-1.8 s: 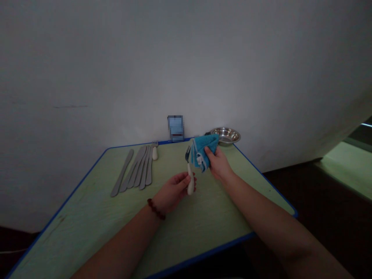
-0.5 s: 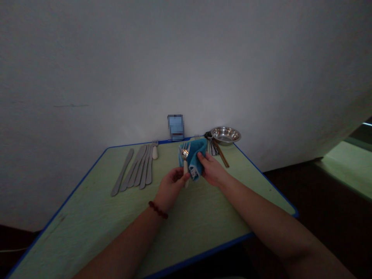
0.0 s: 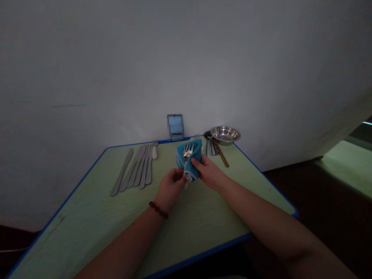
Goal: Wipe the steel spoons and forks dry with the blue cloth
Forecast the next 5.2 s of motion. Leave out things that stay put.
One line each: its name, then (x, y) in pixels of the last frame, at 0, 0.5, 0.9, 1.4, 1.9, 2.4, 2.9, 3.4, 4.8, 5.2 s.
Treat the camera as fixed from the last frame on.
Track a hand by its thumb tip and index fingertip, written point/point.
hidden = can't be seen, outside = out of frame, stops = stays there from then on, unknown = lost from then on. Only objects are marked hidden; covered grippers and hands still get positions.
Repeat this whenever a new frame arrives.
steel fork with cream handle: (186, 164) (187, 164) (188, 164) (188, 164) (188, 164) (190, 167) (191, 170) (187, 165) stops
blue cloth: (191, 159) (190, 160) (191, 160) (192, 159) (192, 158) (196, 156) (203, 148) (201, 149) (189, 162) (189, 162)
right hand: (191, 159)/(190, 155) (189, 161)/(190, 159) (190, 160)/(190, 159) (192, 158)/(191, 158) (194, 156)/(193, 156) (198, 151)/(197, 153) (207, 143)/(205, 144) (205, 146)/(201, 146) (190, 162)/(188, 161) (190, 162)/(189, 162)

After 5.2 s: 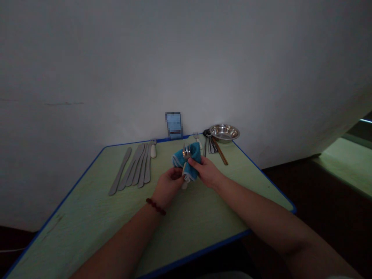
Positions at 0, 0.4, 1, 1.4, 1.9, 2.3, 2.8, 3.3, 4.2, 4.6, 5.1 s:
steel fork with cream handle: (185, 164) (186, 164) (185, 166) (187, 169) (187, 167) (186, 167) (182, 162) (185, 164) (193, 170) stops
blue cloth: (188, 160) (188, 161) (190, 160) (195, 158) (197, 156) (198, 155) (200, 150) (197, 152) (192, 151) stops
left hand: (189, 175)/(186, 174) (189, 175)/(187, 174) (189, 176)/(185, 177) (188, 178)/(184, 178) (186, 177)/(183, 175) (184, 176)/(180, 175) (187, 173)/(185, 170) (188, 173)/(193, 172) (192, 178)/(197, 178) (194, 180)/(197, 179) (195, 180)/(197, 179)
right hand: (188, 160)/(188, 160) (189, 159)/(188, 159) (189, 158)/(188, 158) (194, 154)/(193, 155) unknown

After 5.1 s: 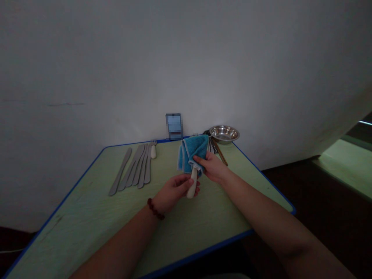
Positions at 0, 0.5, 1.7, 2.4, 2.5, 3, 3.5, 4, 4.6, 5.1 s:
steel fork with cream handle: (195, 171) (195, 171) (195, 172) (183, 161) (184, 160) (189, 158) (189, 160) (191, 158) (190, 155) (188, 157)
blue cloth: (193, 153) (195, 151) (201, 144) (196, 153) (195, 154) (190, 159) (189, 160) (191, 159) (188, 159) (186, 161)
left hand: (195, 181)/(197, 180) (195, 180)/(197, 182) (196, 182)/(198, 184) (188, 171)/(189, 167) (189, 172)/(190, 167) (192, 174)/(190, 173) (192, 179)/(191, 177) (195, 178)/(192, 177) (194, 178)/(190, 176) (189, 178)/(187, 177)
right hand: (193, 157)/(193, 155) (194, 156)/(195, 150) (202, 149)/(202, 142) (196, 151)/(194, 152) (195, 152)/(193, 154) (192, 154)/(191, 157) (190, 156)/(190, 158) (193, 152)/(192, 156) (192, 156)/(189, 158) (188, 160)/(186, 160)

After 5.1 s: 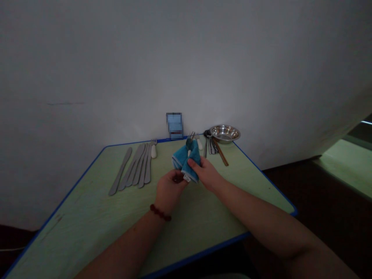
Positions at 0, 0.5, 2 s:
right hand: (188, 160)/(187, 160) (195, 154)/(192, 156) (191, 158)/(188, 160)

